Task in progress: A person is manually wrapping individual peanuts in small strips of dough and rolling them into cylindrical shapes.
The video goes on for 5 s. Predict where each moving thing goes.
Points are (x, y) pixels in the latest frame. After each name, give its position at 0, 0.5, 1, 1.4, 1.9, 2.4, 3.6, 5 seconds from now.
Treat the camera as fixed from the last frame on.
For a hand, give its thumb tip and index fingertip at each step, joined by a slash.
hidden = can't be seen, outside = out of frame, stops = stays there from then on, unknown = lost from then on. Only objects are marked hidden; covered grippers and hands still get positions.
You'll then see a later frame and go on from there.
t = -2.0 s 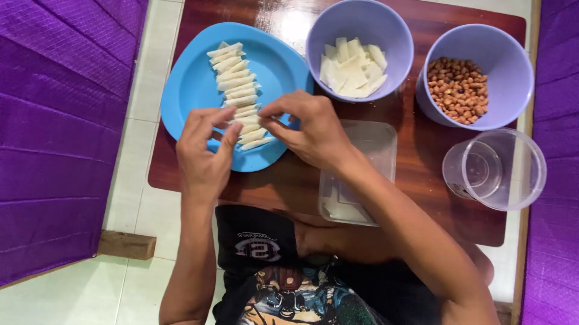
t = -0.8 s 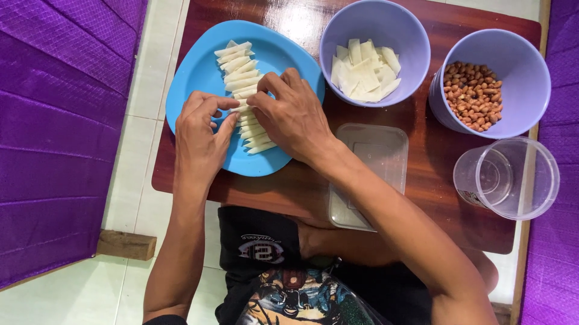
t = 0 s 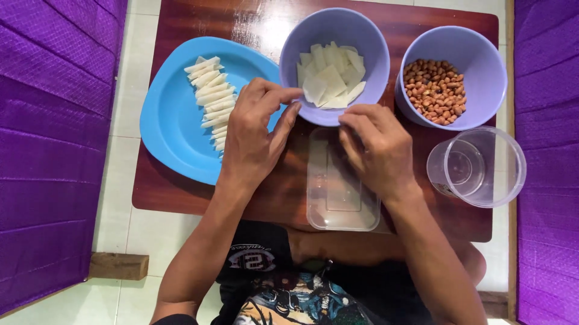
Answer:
small white dough wrapper: hidden hidden (343, 92) (349, 97) (353, 152) (356, 155) (343, 153) (350, 151)
purple bowl of dough wrappers: (334, 67) (335, 75) (334, 71) (330, 52) stops
left hand: (298, 101)/(304, 93) (329, 99)/(331, 98) (336, 92)/(339, 84) (335, 95)/(344, 87) (356, 161)/(352, 126) (352, 158)/(353, 164) (341, 158)/(343, 137) (349, 148)/(353, 150)
right hand: (343, 123)/(341, 118) (343, 141)/(343, 127) (344, 138)/(344, 123) (353, 129)/(348, 104) (365, 145)/(367, 138) (366, 154)/(363, 152) (353, 161)/(366, 138) (352, 156)/(350, 151)

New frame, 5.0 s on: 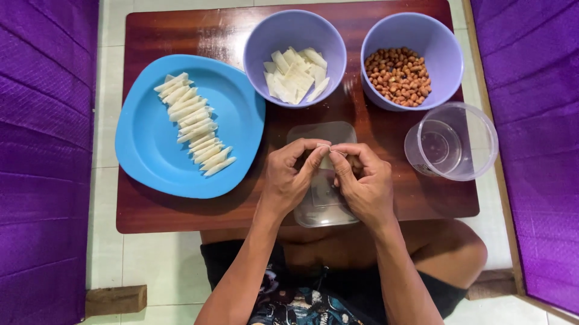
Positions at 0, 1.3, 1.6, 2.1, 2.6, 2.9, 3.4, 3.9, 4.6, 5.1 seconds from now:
small white dough wrapper: (329, 149) (329, 155) (329, 153) (327, 159) (326, 158) (335, 176) (329, 169) (323, 177) (329, 167) (325, 175)
left hand: (327, 146)/(332, 148) (325, 144)/(331, 144) (308, 139)/(322, 123) (322, 147)/(327, 127) (308, 135)/(318, 123) (316, 141)/(322, 132) (321, 174)/(323, 163) (329, 186)/(325, 159) (321, 162)/(328, 156) (326, 166)/(329, 160)
right hand: (333, 154)/(330, 150) (336, 152)/(333, 147) (336, 155)/(332, 153) (358, 144)/(341, 133) (338, 153)/(344, 134) (337, 160)/(338, 151) (340, 163)/(336, 156) (333, 179)/(331, 176) (340, 167)/(342, 156) (329, 176)/(330, 166)

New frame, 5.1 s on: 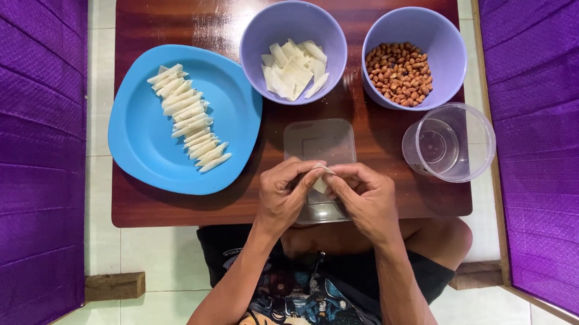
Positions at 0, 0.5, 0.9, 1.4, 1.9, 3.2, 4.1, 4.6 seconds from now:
small white dough wrapper: (321, 178) (323, 174) (324, 171) (327, 165) (333, 166) stops
single peanut: hidden hidden hidden hidden hidden hidden (415, 70) (361, 160)
left hand: (323, 170)/(326, 165) (324, 172)/(325, 163) (312, 168)/(318, 161) (303, 174)/(314, 166) (343, 126)/(355, 122) (361, 90)/(370, 77) (363, 93)/(371, 79) (352, 137)/(365, 117)
right hand: (325, 179)/(326, 169) (331, 173)/(330, 168) (333, 172)/(331, 168) (351, 173)/(337, 172) (409, 130)/(391, 118) (403, 81)/(396, 72) (404, 74)/(406, 70) (362, 180)/(358, 167)

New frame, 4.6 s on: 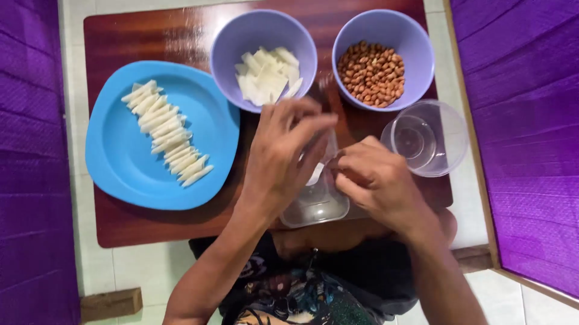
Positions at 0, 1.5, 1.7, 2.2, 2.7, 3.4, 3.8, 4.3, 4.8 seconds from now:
small white dough wrapper: (315, 174) (305, 167) (306, 167) (305, 166) (308, 165) (309, 164) (308, 166) stops
left hand: (324, 141)/(333, 120) (303, 181)/(304, 181) (302, 180)/(303, 180) (301, 181)/(301, 177) (301, 177)/(302, 177) (304, 175)/(304, 175) (304, 179)/(305, 176) (304, 182)/(306, 179) (305, 182)/(305, 182)
right hand: (338, 181)/(333, 169) (311, 183)/(309, 180) (313, 184)/(308, 181) (309, 179)/(308, 177) (308, 177)/(309, 177) (314, 182)/(311, 179) stops

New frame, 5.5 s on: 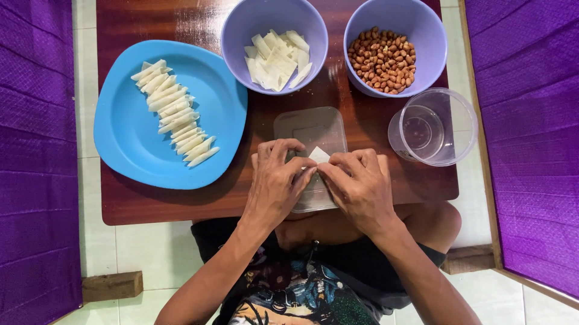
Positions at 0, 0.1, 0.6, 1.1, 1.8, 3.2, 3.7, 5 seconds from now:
small white dough wrapper: (318, 157) (318, 157) (318, 154) (317, 156) (315, 154) (293, 158) (292, 160) (290, 175)
left hand: (313, 166)/(312, 168) (313, 166)/(312, 162) (313, 164)/(313, 164) (313, 162)/(312, 164) (312, 161)/(310, 160) (298, 164)/(290, 159) (299, 164)/(295, 152) (307, 177)/(295, 164)
right hand: (324, 169)/(322, 168) (324, 167)/(321, 165) (322, 162)/(321, 163) (321, 164)/(321, 166) (318, 159)/(317, 159) (302, 160)/(294, 162) (306, 164)/(287, 163) (299, 179)/(290, 173)

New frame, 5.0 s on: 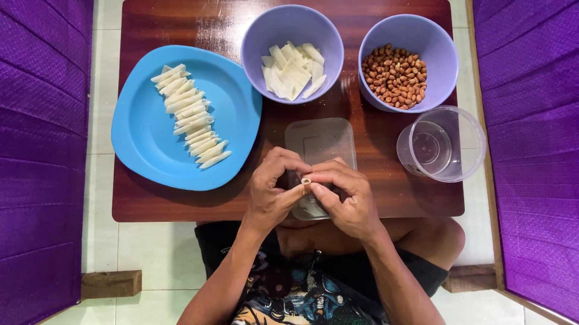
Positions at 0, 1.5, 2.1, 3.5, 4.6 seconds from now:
small white dough wrapper: (306, 181) (169, 136) (175, 134) (189, 131) (189, 131)
purple bowl of dough wrappers: (295, 57) (295, 57) (295, 57) (314, 95) (303, 82)
small white dough wrapper: hidden (276, 81) (276, 81) hidden (337, 79)
left hand: (320, 185)/(309, 172) (160, 140)/(158, 121) (161, 138)/(158, 117) (266, 132)/(253, 98) (274, 125)/(247, 87)
right hand: (313, 186)/(304, 180) (177, 123)/(194, 138) (187, 124)/(198, 133) (318, 105)/(318, 95) (355, 71)/(347, 52)

